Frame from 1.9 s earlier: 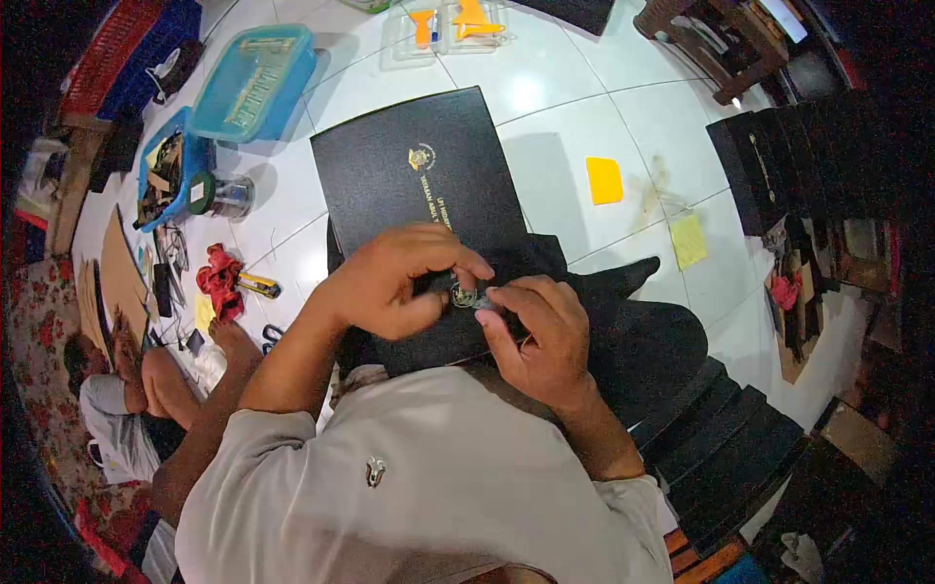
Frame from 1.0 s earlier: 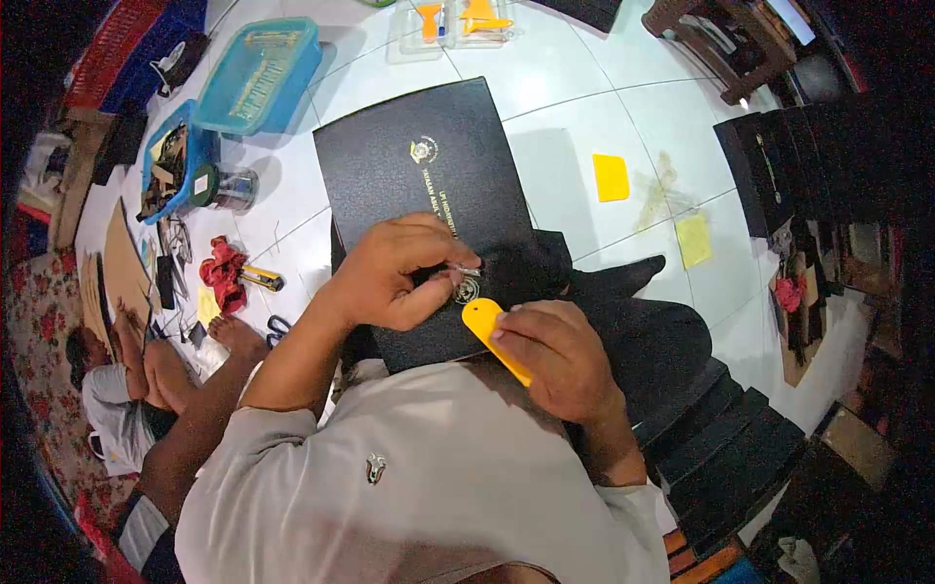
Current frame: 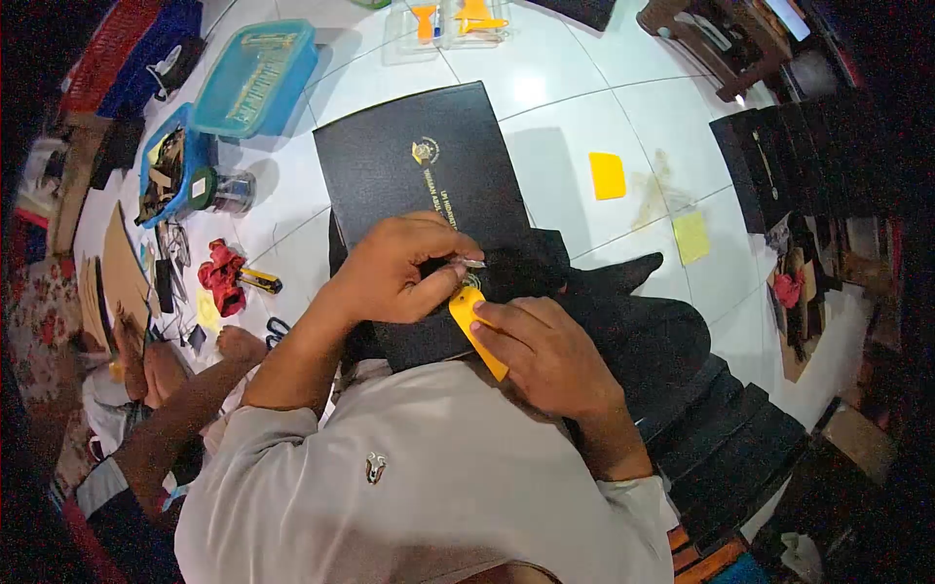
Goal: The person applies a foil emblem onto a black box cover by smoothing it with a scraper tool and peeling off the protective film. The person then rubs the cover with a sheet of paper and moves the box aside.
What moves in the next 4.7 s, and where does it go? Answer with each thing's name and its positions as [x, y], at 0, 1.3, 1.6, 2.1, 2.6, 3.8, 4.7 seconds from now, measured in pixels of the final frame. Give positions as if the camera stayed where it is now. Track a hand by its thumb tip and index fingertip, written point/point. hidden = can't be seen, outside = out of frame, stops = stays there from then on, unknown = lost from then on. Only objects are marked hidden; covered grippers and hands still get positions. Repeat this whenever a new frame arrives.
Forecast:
clear protective film: [470, 264] [480, 307] stops
left hand: [453, 268]/[470, 260] [426, 254]/[467, 213] stops
right hand: [501, 366]/[477, 333] [501, 330]/[499, 325] [502, 330]/[501, 325] [505, 330]/[505, 328] [509, 330]/[508, 328] stops

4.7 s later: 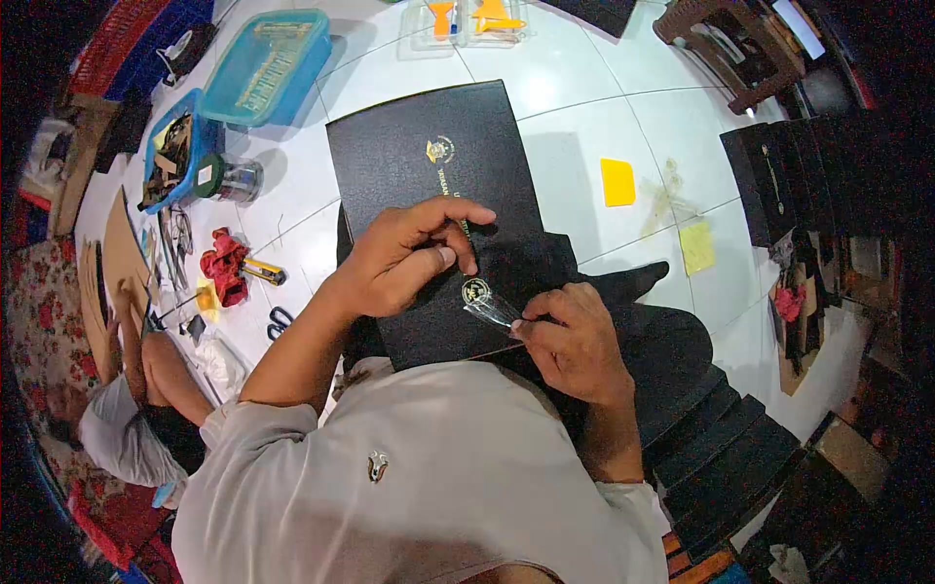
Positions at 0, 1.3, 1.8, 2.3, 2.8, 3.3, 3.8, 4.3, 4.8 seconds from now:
orange scraper with rounded handle: hidden [497, 382] [508, 343] [499, 335] [502, 331] [499, 346] [507, 337] [509, 329] [529, 351]
clear protective film: [494, 311] [487, 274] [482, 258] [482, 259] [482, 260] [482, 261] [483, 261] [482, 259] [486, 268]
left hand: [440, 254]/[485, 216] [474, 284]/[468, 271] [475, 267]/[469, 254] [476, 267]/[470, 255] [477, 268]/[471, 255] [475, 269]/[471, 258] [476, 268]/[472, 256] [479, 268]/[472, 257] [473, 278]/[477, 265]
right hand: [523, 335]/[524, 333] [488, 432]/[490, 366] [512, 361]/[502, 341] [508, 365]/[492, 334] [514, 361]/[495, 329] [506, 367]/[487, 339] [518, 362]/[499, 331] [523, 352]/[501, 326] [510, 353]/[526, 346]

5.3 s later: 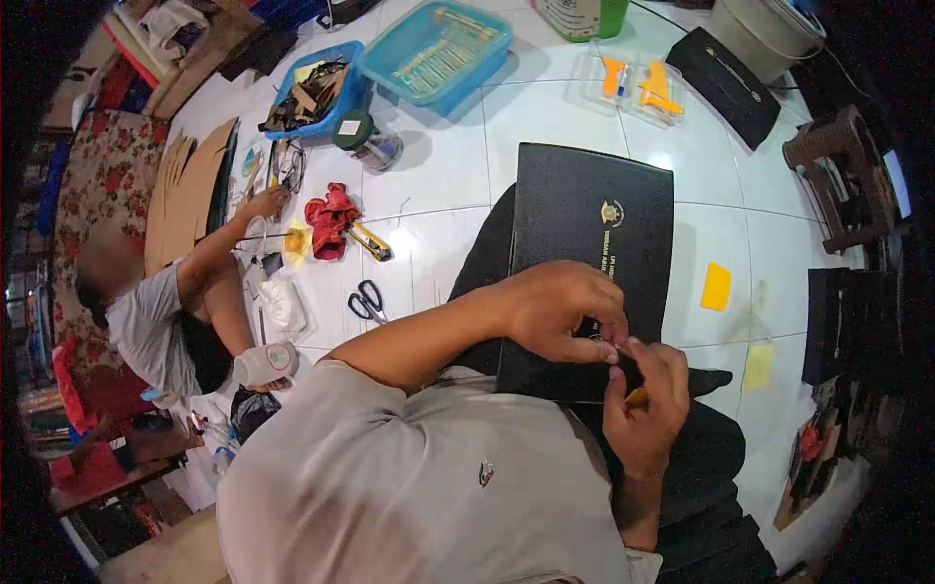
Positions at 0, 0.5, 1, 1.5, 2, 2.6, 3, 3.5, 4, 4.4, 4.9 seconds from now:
clear protective film: [612, 345] [608, 366] [590, 376] [588, 378] stops
left hand: [608, 361]/[614, 344] [615, 308]/[624, 302] [618, 293]/[625, 293] stops
right hand: [622, 366]/[634, 348] [620, 380]/[626, 376] [597, 408]/[603, 404] [592, 413]/[597, 409] [589, 418]/[591, 407] [586, 416]/[591, 411] [585, 420]/[592, 415] [585, 422]/[593, 418] stops

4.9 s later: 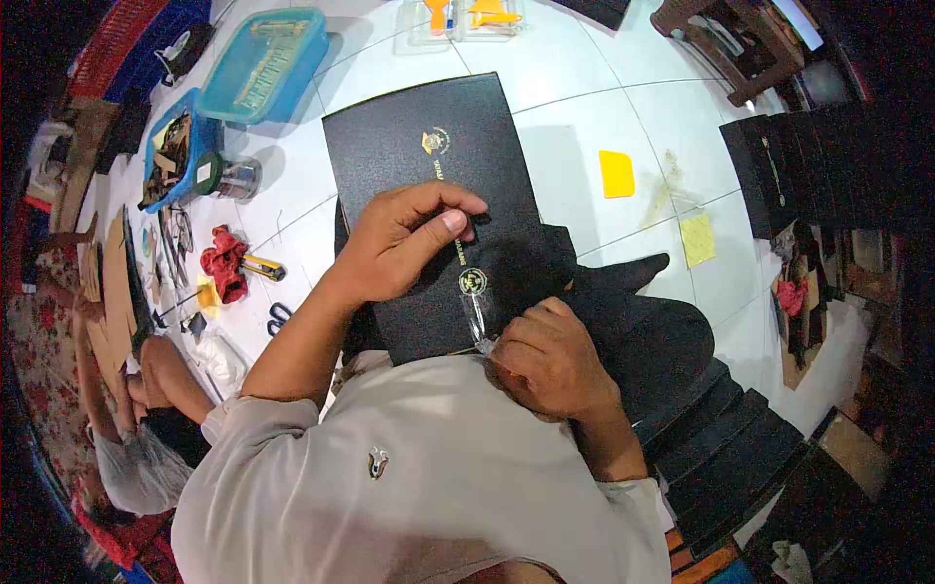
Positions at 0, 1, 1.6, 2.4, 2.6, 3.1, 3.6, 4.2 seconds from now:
right hand: [498, 366]/[503, 362] [503, 371]/[509, 366] [510, 372]/[517, 366] [517, 370]/[524, 366] [519, 366]/[526, 364] [521, 364]/[531, 365] [523, 360]/[533, 360] [529, 356]/[537, 358]

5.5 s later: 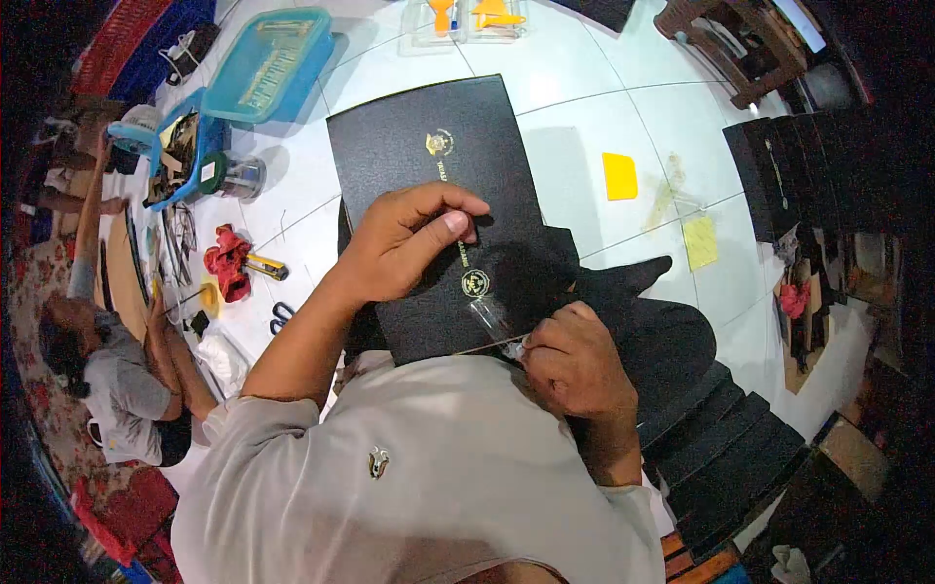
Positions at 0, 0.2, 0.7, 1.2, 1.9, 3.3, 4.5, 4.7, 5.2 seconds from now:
black box with gold emblem: [441, 212] [441, 212] [441, 212] [441, 212] [441, 212] [441, 212] [469, 220] [463, 223] [439, 210]
orange scraper with rounded handle: hidden hidden [590, 377] [555, 309] [518, 288] [519, 322] [577, 334] [571, 337] [558, 339]
clear protective film: [495, 326] [495, 325] [528, 329] [489, 248] [455, 254] [442, 246] outside outside hidden
left hand: [461, 219]/[478, 213] [460, 218]/[477, 211] [465, 218]/[481, 212] [458, 229]/[473, 233] [447, 235]/[462, 239] [434, 257]/[437, 244] outside outside [326, 53]/[355, 56]
right hand: [527, 375]/[536, 370] [529, 377]/[539, 371] [557, 369]/[567, 370] [532, 279]/[535, 280] [469, 269]/[463, 263] [453, 261]/[463, 244] [531, 294]/[544, 234] [529, 292]/[537, 232] [518, 298]/[532, 222]

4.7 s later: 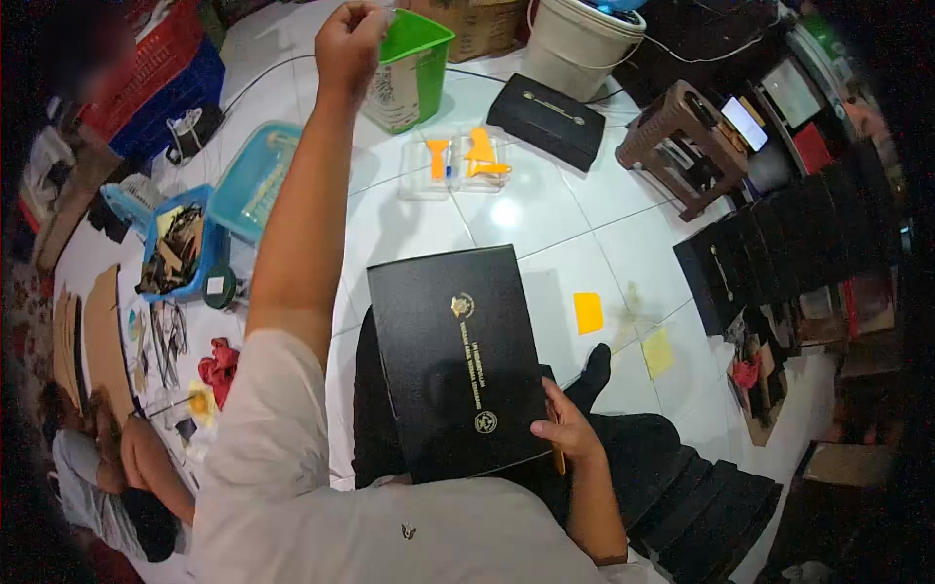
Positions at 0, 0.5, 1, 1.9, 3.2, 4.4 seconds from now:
black box with gold emblem: [460, 365] [443, 357] [383, 364] [380, 361] [420, 362] [430, 366]
orange scraper with rounded handle: [558, 453] [548, 456] [553, 389] [561, 320] stops
pale yellow paper sheet: [656, 352] [656, 352] [656, 352] [658, 341] [633, 298] [510, 321]
left hand: [376, 19]/[376, 12] [352, 200]/[372, 202] [318, 271]/[348, 271] [343, 256]/[362, 262] [367, 262]/[384, 269] [386, 261]/[399, 271]
right hand: [528, 425]/[528, 374] [524, 432]/[526, 369] [529, 354]/[544, 354] [652, 355]/[660, 339] [646, 286]/[660, 268] [487, 354]/[517, 315]

